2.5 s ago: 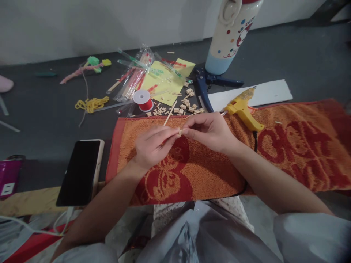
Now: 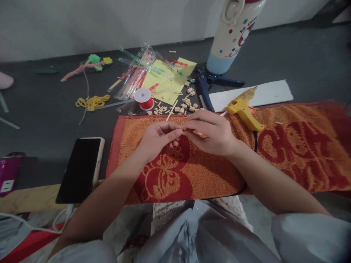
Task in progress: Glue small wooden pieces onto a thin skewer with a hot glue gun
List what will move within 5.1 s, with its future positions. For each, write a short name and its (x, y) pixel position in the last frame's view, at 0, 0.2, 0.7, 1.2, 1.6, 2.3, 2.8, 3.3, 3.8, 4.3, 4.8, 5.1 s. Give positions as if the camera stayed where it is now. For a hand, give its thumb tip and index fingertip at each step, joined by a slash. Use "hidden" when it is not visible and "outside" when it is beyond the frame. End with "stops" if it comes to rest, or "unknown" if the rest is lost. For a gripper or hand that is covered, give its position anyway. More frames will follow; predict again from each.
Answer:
small block of glued wooden pieces: (182, 131) (181, 129) (176, 124) (176, 124) (177, 123) (173, 119) (171, 113) (171, 113) (181, 119) (189, 115) (183, 117) (183, 118)
short wooden stick offcut: (279, 123) (279, 123) (279, 123) hidden hidden hidden hidden hidden (281, 116) (224, 113) hidden hidden
left hand: (185, 132)/(182, 133) (185, 131)/(182, 131) (179, 124)/(175, 126) (180, 125)/(175, 127) (180, 124)/(175, 128) (175, 122)/(173, 120) (174, 115)/(170, 113) (173, 114)/(169, 113) (184, 121)/(178, 118) (191, 117)/(186, 116) (186, 120)/(181, 118) (185, 121)/(182, 119)
right hand: (184, 131)/(181, 130) (184, 131)/(181, 129) (192, 116)/(194, 120) (236, 110)/(239, 105) (236, 113)/(245, 110) (282, 113)/(295, 107) (276, 106)/(292, 99) unknown

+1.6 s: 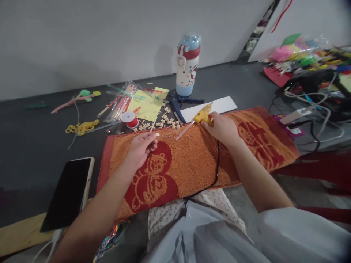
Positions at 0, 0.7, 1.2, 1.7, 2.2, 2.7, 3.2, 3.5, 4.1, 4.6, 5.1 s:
yellow hot glue gun: (203, 115) (203, 115) (203, 115) (203, 115) (203, 115) (203, 115) (203, 115) (203, 115) (216, 98) (186, 118) (180, 122)
small block of glued wooden pieces: (157, 134) (155, 133) (153, 129) (153, 129) (160, 131) (165, 127) (162, 130) (162, 131) (157, 129) (152, 127) (153, 127)
short wooden stick offcut: hidden hidden hidden hidden (230, 121) (187, 123) hidden hidden hidden hidden hidden
left hand: (159, 135)/(157, 139) (157, 134)/(155, 133) (155, 130)/(153, 129) (155, 129)/(152, 128) (162, 132)/(159, 131) (167, 129)/(164, 128) (164, 131)/(161, 130) (164, 132)/(161, 131) (158, 128)/(156, 131) (153, 126)/(152, 130) (154, 128)/(151, 136)
right hand: (202, 123)/(209, 119) (233, 118)/(241, 113) (229, 114)/(239, 108) unknown

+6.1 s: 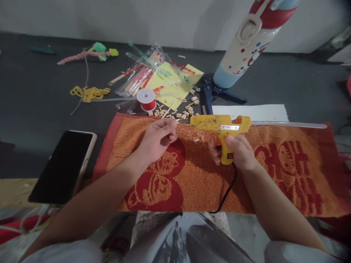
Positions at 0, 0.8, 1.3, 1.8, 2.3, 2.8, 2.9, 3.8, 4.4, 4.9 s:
yellow hot glue gun: (224, 128) (225, 129) (226, 130) (227, 129) (228, 130) (230, 129) (231, 129) (231, 130) (237, 129) (254, 122)
small block of glued wooden pieces: (177, 121) (178, 121) (178, 122) (178, 121) (178, 121) (179, 122) (179, 121) (179, 122) (178, 120) (167, 112)
left hand: (179, 123)/(173, 129) (180, 124)/(175, 128) (180, 124)/(174, 129) (180, 124)/(174, 129) (180, 125)/(176, 125) (181, 125)/(178, 123) (181, 125)/(178, 123) (180, 126)/(178, 123) (179, 123)/(176, 121) (170, 114)/(166, 116)
right hand: (224, 137)/(215, 149) (226, 139)/(216, 150) (226, 139)/(217, 150) (227, 139)/(216, 151) (227, 141)/(217, 150) (230, 140)/(218, 150) (229, 140)/(217, 150) (229, 141)/(218, 150) (234, 140)/(218, 146) (240, 131)/(242, 130)

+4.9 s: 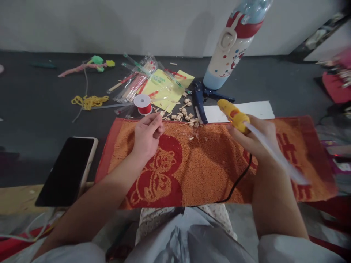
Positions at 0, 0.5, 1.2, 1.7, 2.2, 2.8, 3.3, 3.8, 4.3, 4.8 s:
yellow hot glue gun: (236, 117) (227, 124) (229, 125) stops
small block of glued wooden pieces: (162, 114) (153, 109) (182, 131) (182, 131) (177, 127) (178, 125) (177, 125) (180, 127) stops
tiny wooden piece: hidden hidden hidden hidden (180, 113) (182, 124) (182, 125) (183, 127) stops
left hand: (164, 115)/(161, 117) (155, 108)/(153, 115) (185, 135)/(183, 132) (184, 135)/(182, 133) (177, 129)/(177, 127) (178, 128)/(177, 124) (180, 127)/(177, 125) (182, 128)/(179, 130) (183, 130)/(180, 132) (185, 131)/(179, 134)
right hand: (229, 127)/(231, 126) (229, 131)/(238, 124) (177, 108)/(177, 111) (173, 111)/(172, 114) (184, 114)/(183, 115) (191, 132)/(184, 125) (186, 128)/(185, 128) (187, 128)/(183, 128) (184, 130)/(181, 129) (185, 129)/(184, 132)

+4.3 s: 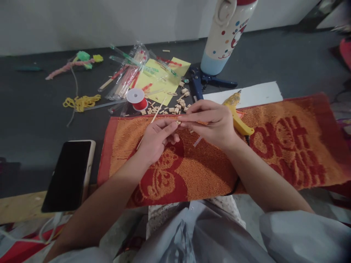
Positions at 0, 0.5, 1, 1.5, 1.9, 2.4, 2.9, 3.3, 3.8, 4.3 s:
small block of glued wooden pieces: (179, 123) (179, 123) (179, 125) (181, 130) (180, 131) (179, 133) (179, 133) (179, 132) (180, 131) (178, 128)
left hand: (181, 123)/(178, 126) (183, 124)/(177, 128) (184, 125)/(178, 129) (182, 130)/(181, 132) (183, 132)/(178, 136) (181, 134)/(177, 137) (180, 133)/(177, 136) (180, 134)/(177, 136) (180, 132)/(178, 135) (181, 128)/(179, 132)
right hand: (182, 123)/(178, 122) (183, 122)/(182, 126) (183, 122)/(182, 126) (180, 131)/(176, 128) (179, 133)/(178, 132) (178, 134)/(176, 136) (179, 133)/(177, 133) (179, 132)/(177, 134) (179, 131)/(176, 131) (180, 130)/(177, 129)

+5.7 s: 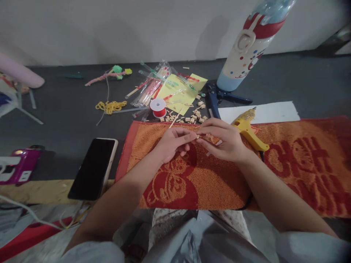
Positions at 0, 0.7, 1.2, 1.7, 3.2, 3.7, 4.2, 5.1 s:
left hand: (200, 135)/(196, 140) (202, 139)/(196, 141) (200, 135)/(197, 139) (200, 138)/(195, 140) (201, 138)/(194, 139) (196, 133)/(193, 129) (196, 135)/(199, 136) (196, 132)/(193, 136)

